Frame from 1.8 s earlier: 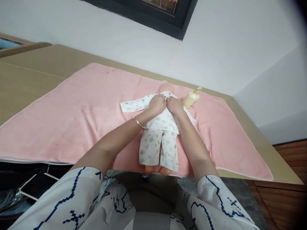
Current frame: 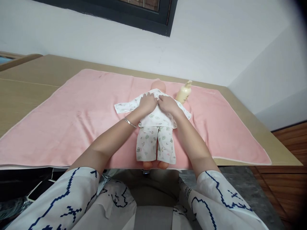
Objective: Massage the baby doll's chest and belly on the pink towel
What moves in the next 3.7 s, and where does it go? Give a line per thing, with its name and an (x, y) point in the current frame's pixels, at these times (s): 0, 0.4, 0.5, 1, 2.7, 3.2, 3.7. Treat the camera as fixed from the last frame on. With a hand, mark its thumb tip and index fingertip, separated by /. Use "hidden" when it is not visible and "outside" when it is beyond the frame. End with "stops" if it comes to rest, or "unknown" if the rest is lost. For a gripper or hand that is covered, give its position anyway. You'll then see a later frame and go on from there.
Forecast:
left hand: (156, 98)/(155, 97) (156, 98)/(155, 93) (156, 98)/(154, 93) (159, 100)/(162, 95) unknown
right hand: (160, 99)/(158, 102) (160, 99)/(159, 99) (160, 100)/(158, 101) (139, 120)/(125, 109) (142, 126)/(130, 112) (141, 127)/(131, 114) (153, 103)/(151, 85)

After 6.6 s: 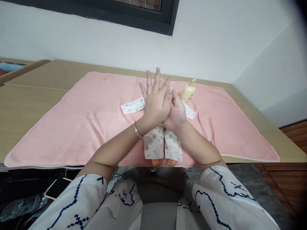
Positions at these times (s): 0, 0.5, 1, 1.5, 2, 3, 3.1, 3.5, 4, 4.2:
baby doll in white patterned pajamas: (163, 133) (163, 133) (163, 133) (163, 133) (162, 123) stops

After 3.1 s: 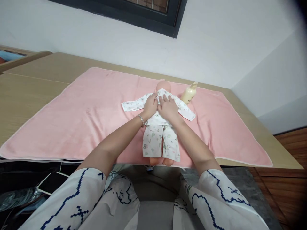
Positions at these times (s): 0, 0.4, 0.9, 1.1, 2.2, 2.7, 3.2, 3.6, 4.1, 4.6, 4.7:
left hand: (157, 99)/(160, 95) (156, 100)/(160, 95) (156, 100)/(159, 97) (157, 100)/(161, 98) (161, 97)/(160, 95) (160, 95)/(161, 94) (163, 99)/(161, 101) (161, 98)/(159, 98) stops
right hand: (159, 104)/(160, 96) (167, 96)/(165, 93) (162, 101)/(162, 95) (167, 98)/(168, 93) (168, 96)/(167, 95) (167, 96)/(165, 96) unknown

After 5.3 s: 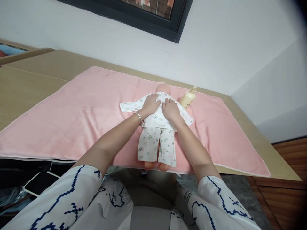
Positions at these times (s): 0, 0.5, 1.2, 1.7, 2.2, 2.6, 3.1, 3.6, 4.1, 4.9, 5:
left hand: (159, 101)/(159, 96) (161, 101)/(160, 99) (160, 104)/(161, 104) (159, 99)/(160, 98) (161, 103)/(161, 102) (160, 100)/(161, 97) (161, 100)/(161, 96) (161, 102)/(162, 100) (161, 102)/(161, 102) (161, 100)/(161, 97) (162, 101)/(162, 97)
right hand: (164, 102)/(165, 100) (168, 99)/(166, 99) (166, 101)/(163, 103) (165, 103)/(163, 102) (168, 102)/(165, 100) (165, 102)/(164, 104) (165, 101)/(165, 97) (166, 101)/(164, 101) (166, 103)/(165, 106) stops

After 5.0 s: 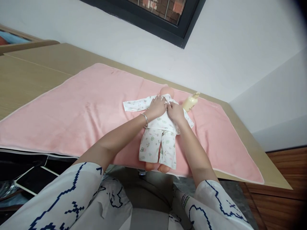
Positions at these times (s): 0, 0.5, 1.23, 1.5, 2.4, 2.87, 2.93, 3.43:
baby doll in white patterned pajamas: (161, 127) (160, 126) (160, 127) (160, 126) (172, 124) (179, 120) stops
left hand: (165, 103)/(165, 99) (164, 103)/(165, 99) (162, 100)/(163, 96) (162, 101)/(164, 97) (171, 96)/(172, 93) (184, 84)/(188, 90) (185, 85)/(188, 91) (180, 89)/(189, 96)
right hand: (169, 105)/(166, 106) (167, 104)/(165, 106) (166, 101)/(165, 99) (168, 101)/(168, 96) (193, 97)/(204, 84) (190, 101)/(193, 91) (191, 101)/(193, 91) (194, 97)/(197, 82)

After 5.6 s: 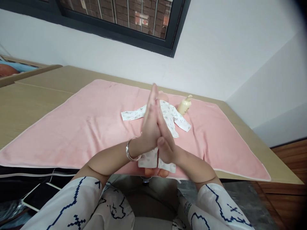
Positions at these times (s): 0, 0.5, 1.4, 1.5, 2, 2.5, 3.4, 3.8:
baby doll in white patterned pajamas: (166, 121) (166, 121) (158, 131) stops
right hand: (159, 140)/(161, 103) (150, 134)/(153, 105) (160, 111)/(159, 105) (162, 109)/(163, 104) (162, 109)/(163, 105) (161, 111)/(159, 106) (165, 109)/(165, 105) (163, 111)/(162, 110)

